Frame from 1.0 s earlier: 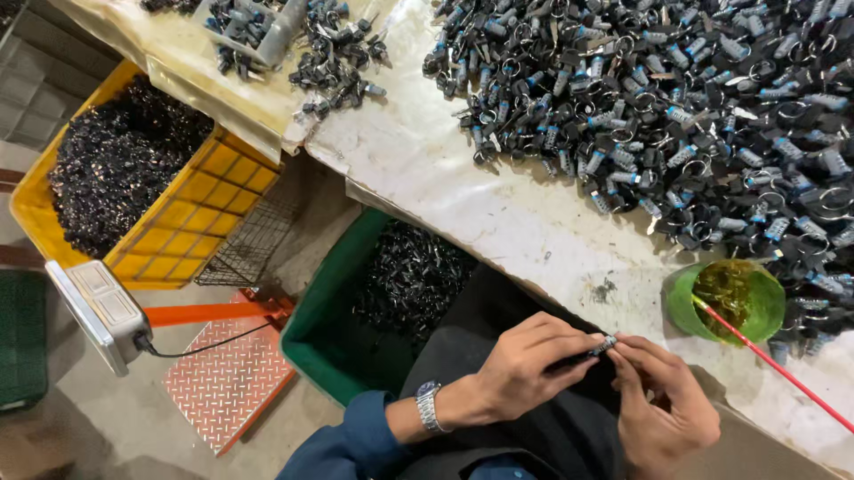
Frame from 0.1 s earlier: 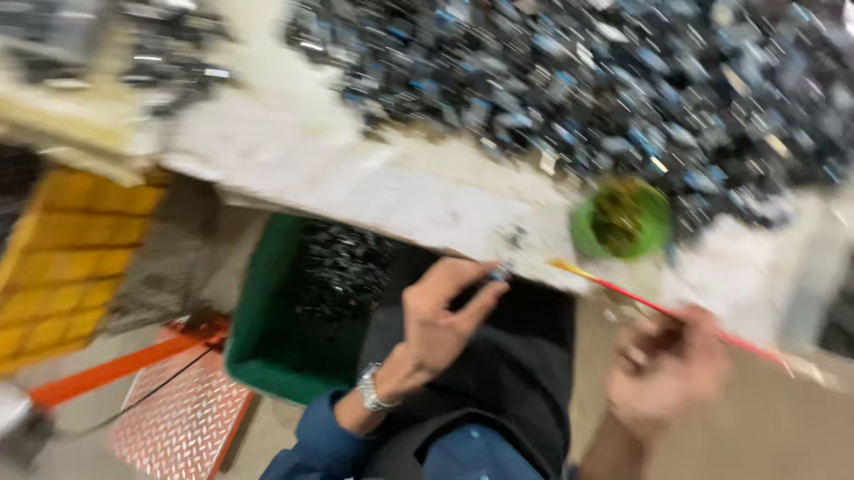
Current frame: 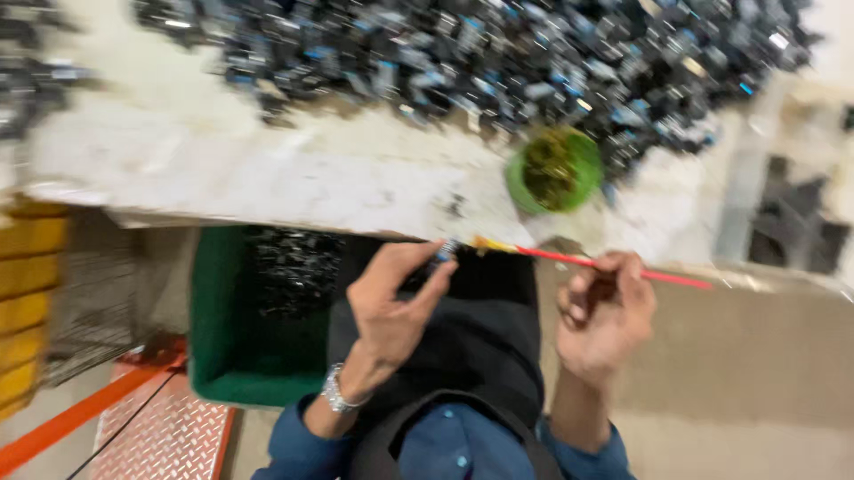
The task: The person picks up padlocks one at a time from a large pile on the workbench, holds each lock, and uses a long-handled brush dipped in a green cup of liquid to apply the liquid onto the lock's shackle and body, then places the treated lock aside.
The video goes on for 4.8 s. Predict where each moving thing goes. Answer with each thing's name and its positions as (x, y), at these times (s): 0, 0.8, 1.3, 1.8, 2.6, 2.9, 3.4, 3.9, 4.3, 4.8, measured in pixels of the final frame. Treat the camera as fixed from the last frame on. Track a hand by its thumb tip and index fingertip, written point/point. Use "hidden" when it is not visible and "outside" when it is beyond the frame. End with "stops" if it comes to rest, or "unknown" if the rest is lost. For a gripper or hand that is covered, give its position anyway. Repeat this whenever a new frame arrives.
long red-handled brush: (594, 264) (681, 271) (646, 241) (646, 241) (646, 241) (646, 241) (596, 286) (679, 260) (644, 219) (644, 219)
small grey-blue lock with black keys: (438, 259) (345, 259) hidden hidden hidden hidden hidden hidden hidden hidden
small grey-blue lock with black keys: hidden hidden (302, 136) (346, 166) (475, 282) (458, 270) (461, 272) (360, 254) hidden hidden
left hand: (447, 264)/(436, 241) (365, 257)/(344, 240) (316, 143)/(290, 133) (358, 172)/(341, 154) (462, 293)/(467, 275) (460, 280)/(457, 251) (464, 280)/(459, 255) (375, 261)/(360, 237) (368, 123)/(349, 83) (366, 155)/(341, 127)
right hand: (643, 274)/(609, 273) (694, 268)/(652, 263) (504, 276)/(501, 264) (479, 265)/(472, 242) (490, 287)/(496, 278) (620, 251)/(614, 238) (636, 291)/(604, 287) (700, 262)/(665, 256) (527, 235)/(528, 228) (472, 228)/(472, 198)

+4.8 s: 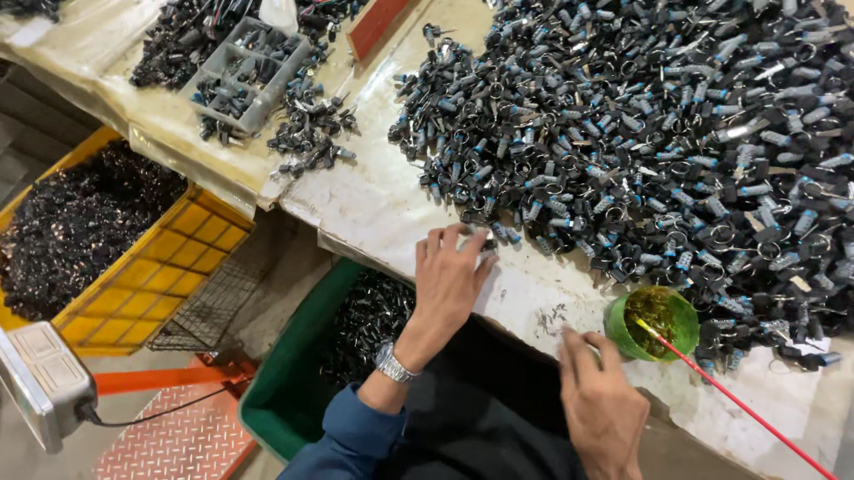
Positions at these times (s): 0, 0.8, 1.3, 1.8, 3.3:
long red-handled brush: (734, 399) (734, 399) (734, 399) (734, 399) (690, 439)
small grey-blue lock with black keys: (483, 243) (493, 251) (569, 379) (569, 386) (539, 367)
left hand: (492, 260)/(482, 235) (493, 265)/(500, 242) (569, 391)/(569, 363) (565, 401)/(571, 371) (540, 382)/(540, 351)
right hand: (558, 353)/(565, 327) (580, 382)/(583, 365) (597, 385)/(602, 377) (585, 391)/(594, 385) (720, 457)/(678, 443)

